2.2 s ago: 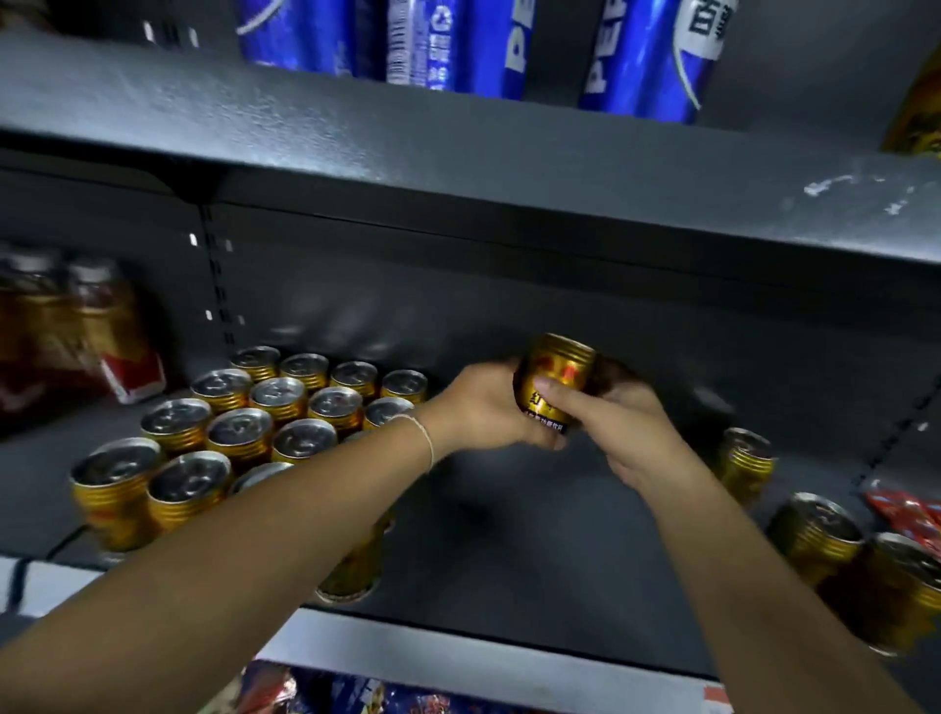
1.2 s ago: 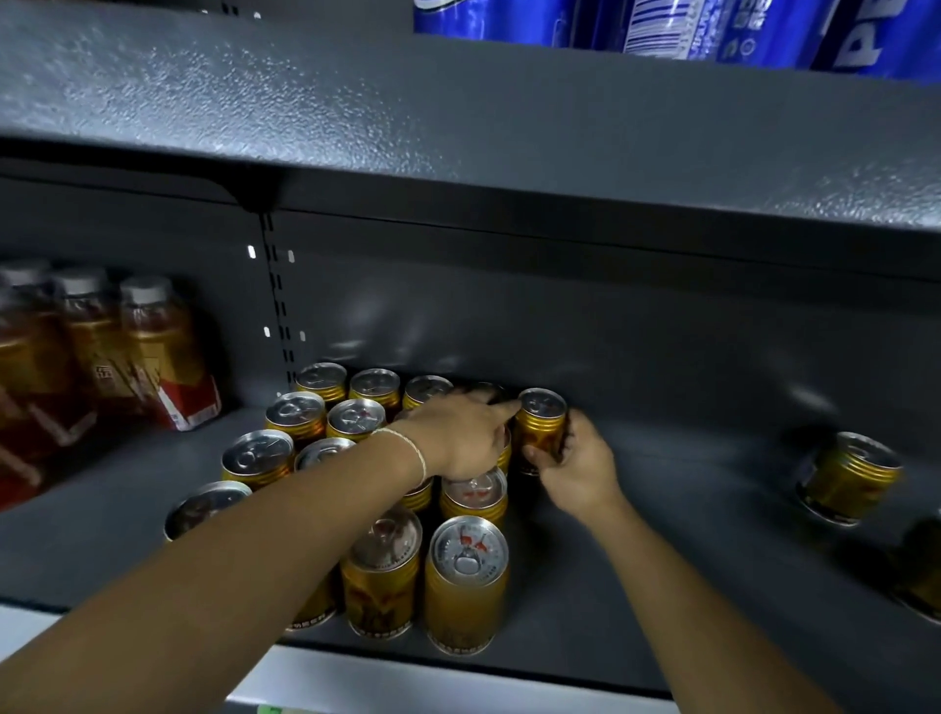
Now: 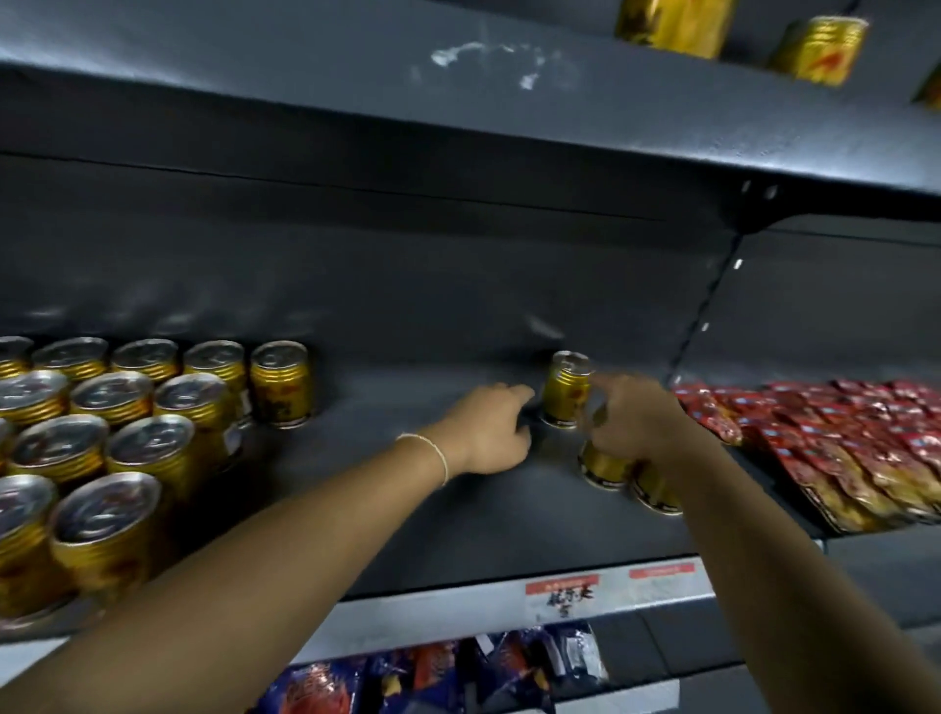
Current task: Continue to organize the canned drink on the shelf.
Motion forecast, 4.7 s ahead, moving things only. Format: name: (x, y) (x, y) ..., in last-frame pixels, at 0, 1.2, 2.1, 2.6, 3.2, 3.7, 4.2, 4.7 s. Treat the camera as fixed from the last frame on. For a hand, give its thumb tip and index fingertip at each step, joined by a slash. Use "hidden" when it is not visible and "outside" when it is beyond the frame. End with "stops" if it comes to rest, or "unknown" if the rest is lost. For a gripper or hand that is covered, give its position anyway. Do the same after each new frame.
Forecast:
gold drink can: (606, 459) (356, 366) (280, 417) (276, 418) (265, 409) stops
gold drink can: (657, 489) (657, 489) (657, 489) (657, 489) (657, 489) (657, 489) (667, 464) (551, 442)
left hand: (526, 427)/(524, 399) (355, 420)/(346, 381) (208, 404)/(239, 377) (202, 404)/(234, 376) (207, 405)/(231, 393) (508, 458)/(512, 422) (629, 494)/(611, 461) (576, 515)/(553, 443)
right hand: (591, 423)/(589, 404) (331, 374)/(352, 366) (261, 452)/(287, 392) (270, 479)/(284, 391) (271, 453)/(328, 393) (579, 446)/(596, 415) (661, 469)/(683, 429) (536, 398)/(574, 399)

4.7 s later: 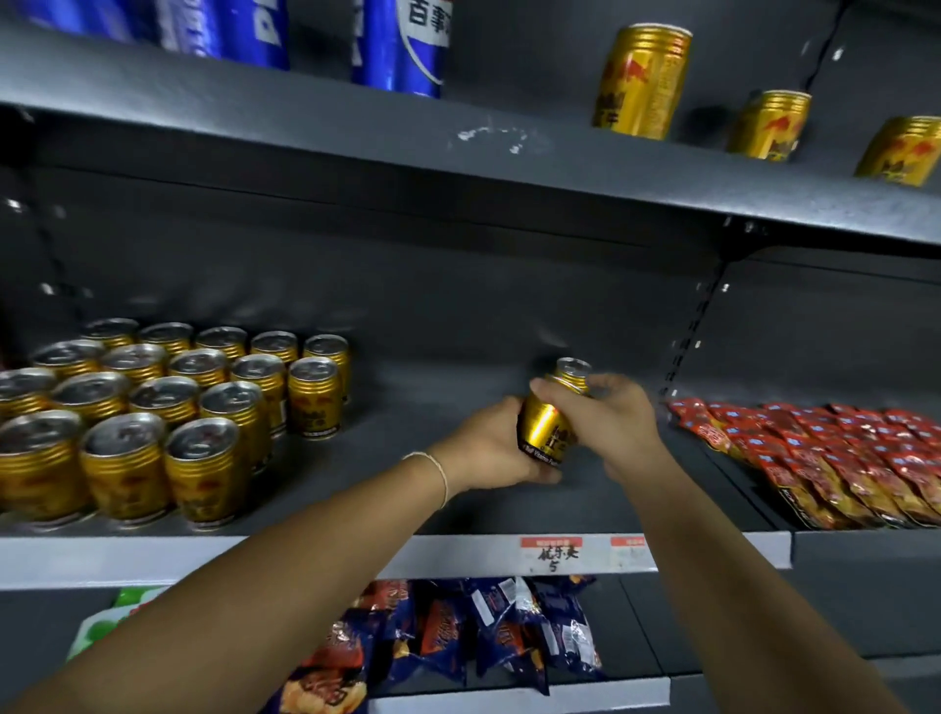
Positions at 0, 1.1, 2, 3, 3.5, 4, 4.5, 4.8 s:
gold drink can: (547, 421) (326, 433) (314, 428) (297, 415) stops
gold drink can: (572, 369) (572, 369) (572, 369) (562, 383) (557, 397) (473, 389) (360, 441) (300, 475)
left hand: (563, 478)/(548, 422) (244, 405)/(267, 397) (249, 406)/(284, 385) (464, 400)/(470, 379) (501, 422)/(495, 390) (475, 434)/(463, 400) (274, 391)/(294, 337) (234, 425)/(250, 402)
right hand: (535, 381)/(568, 388) (277, 454)/(302, 417) (285, 474)/(308, 419) (526, 404)/(552, 371) (532, 392)/(566, 372) (452, 354)/(481, 362) (318, 450)/(366, 408) (244, 501)/(302, 436)

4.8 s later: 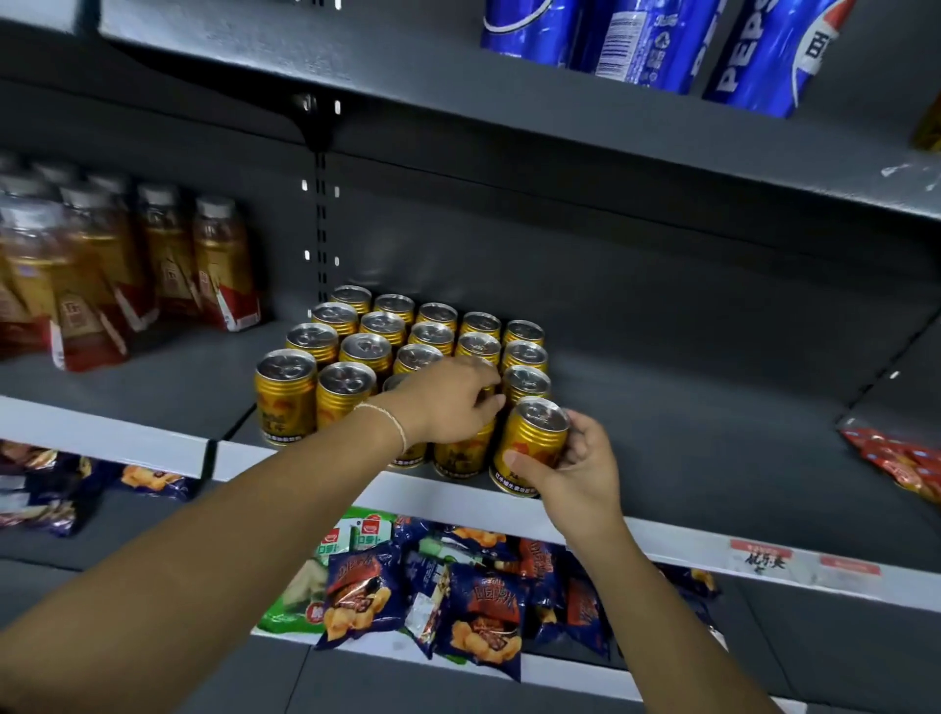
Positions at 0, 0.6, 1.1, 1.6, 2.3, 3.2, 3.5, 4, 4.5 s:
left hand: (501, 395)/(499, 376) (515, 401)/(501, 375) (502, 385)/(496, 367) (373, 324)/(370, 306) (317, 342)/(312, 319) (318, 293)/(343, 320) (327, 274)/(337, 303) (334, 282)/(348, 309) (317, 302)/(321, 295)
right hand: (503, 462)/(550, 413) (497, 465)/(537, 413) (515, 399)/(541, 372) (515, 358)/(530, 344) (523, 371)/(527, 380) (549, 338)/(518, 364) (545, 319)/(524, 347) (536, 317)/(514, 347) (517, 334)/(535, 329)

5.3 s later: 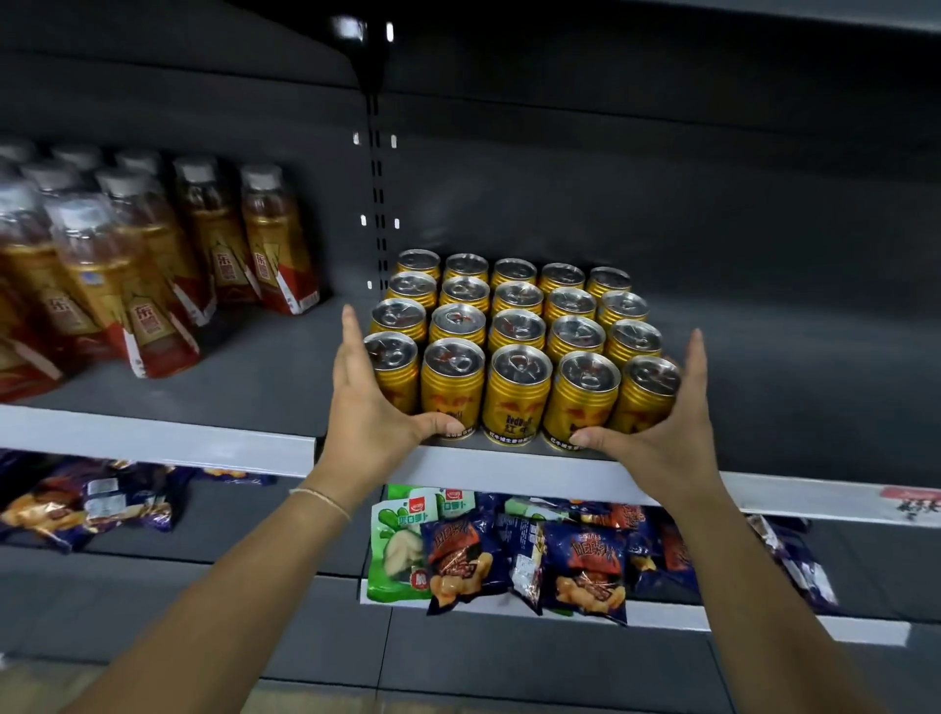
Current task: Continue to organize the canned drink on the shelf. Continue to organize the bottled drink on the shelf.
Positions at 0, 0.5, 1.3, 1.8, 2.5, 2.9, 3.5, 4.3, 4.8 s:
amber drink bottle with clear cap: (125, 287) (125, 287) (125, 287) (125, 287) (125, 287) (125, 287) (125, 287) (214, 282) (311, 249)
left hand: (466, 424)/(351, 306) (451, 424)/(326, 308) (413, 407)/(354, 413) (484, 408)/(440, 447) (379, 408)/(355, 418) (382, 408)/(354, 411) (198, 349)/(207, 358) (114, 260)/(200, 309) (257, 271)/(277, 297)
right hand: (571, 441)/(691, 329) (594, 421)/(704, 343) (510, 434)/(509, 441) (619, 422)/(626, 451) (460, 454)/(453, 447) (440, 424)/(428, 425) (267, 422)/(263, 404) (208, 338)/(267, 312) (322, 306)/(366, 290)

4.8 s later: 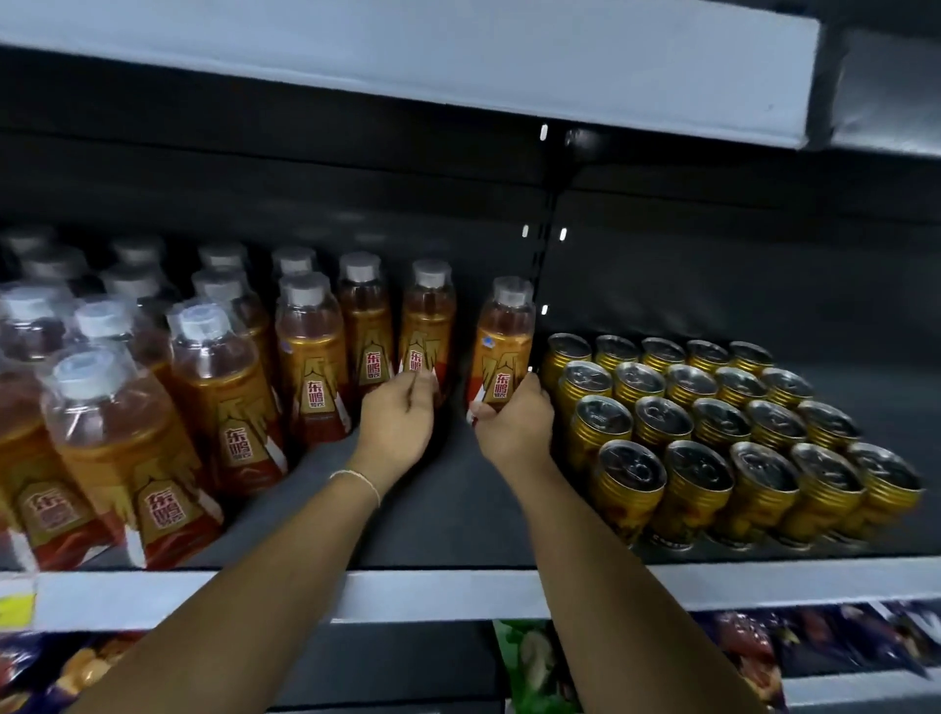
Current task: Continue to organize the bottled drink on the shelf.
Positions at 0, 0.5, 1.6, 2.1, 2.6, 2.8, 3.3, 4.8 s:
amber drink bottle with clear cap: (500, 350) (501, 334) (505, 290) stops
amber drink bottle with clear cap: (426, 327) (426, 327) (442, 357) (504, 371) (498, 368) (498, 366) stops
left hand: (426, 372)/(437, 396) (413, 395)/(417, 374) (388, 373)/(403, 360) (459, 399)/(471, 389) (451, 420)/(478, 379) (447, 435)/(476, 378) (447, 437)/(472, 380) (378, 410)/(411, 389)
right hand: (479, 401)/(518, 379) (483, 388)/(522, 364) (421, 405)/(449, 375) (469, 425)/(511, 380) (461, 416)/(491, 371) (457, 415)/(486, 378) (459, 412)/(493, 377) (451, 404)/(486, 352)

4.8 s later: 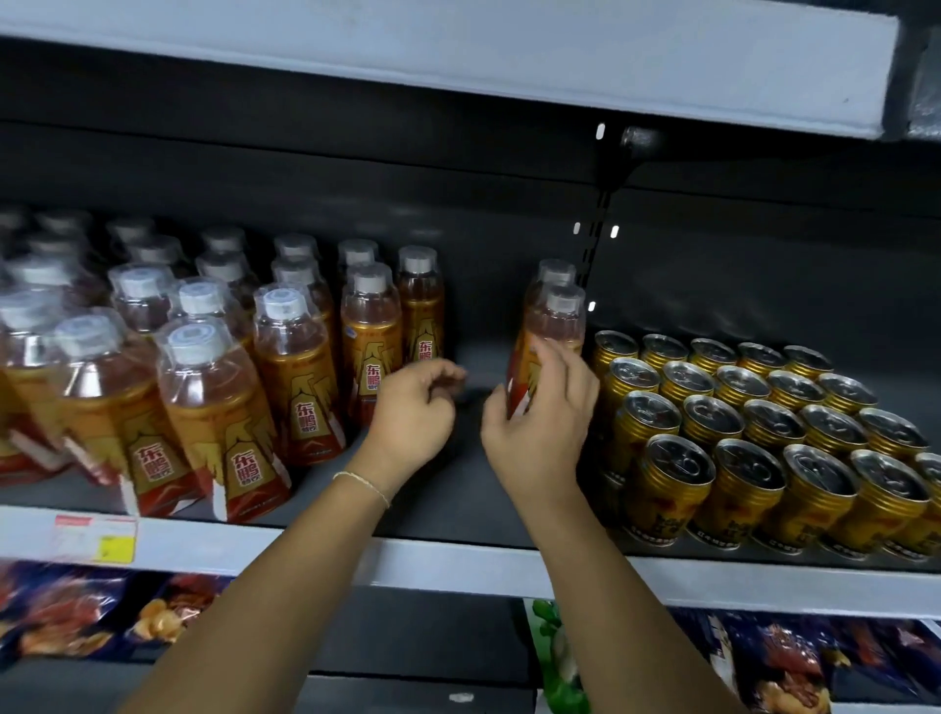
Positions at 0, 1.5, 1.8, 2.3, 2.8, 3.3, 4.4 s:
amber drink bottle with clear cap: (547, 350) (557, 305) stops
amber drink bottle with clear cap: (223, 424) (395, 446) (541, 431) (565, 409) (566, 403) (568, 414) (616, 376)
amber drink bottle with clear cap: (298, 375) (298, 375) (298, 375) (298, 375) (298, 375) (316, 367) (538, 445)
left hand: (432, 394)/(463, 375) (339, 491)/(372, 477) (460, 479)/(491, 458) (472, 480)/(518, 430) (492, 482)/(521, 423) (331, 401)/(287, 344) (564, 520)/(523, 462)
right hand: (502, 390)/(538, 342) (376, 500)/(405, 469) (505, 474)/(542, 437) (528, 450)/(577, 412) (530, 443)/(588, 408) (539, 465)/(571, 422) (582, 520)/(585, 480)

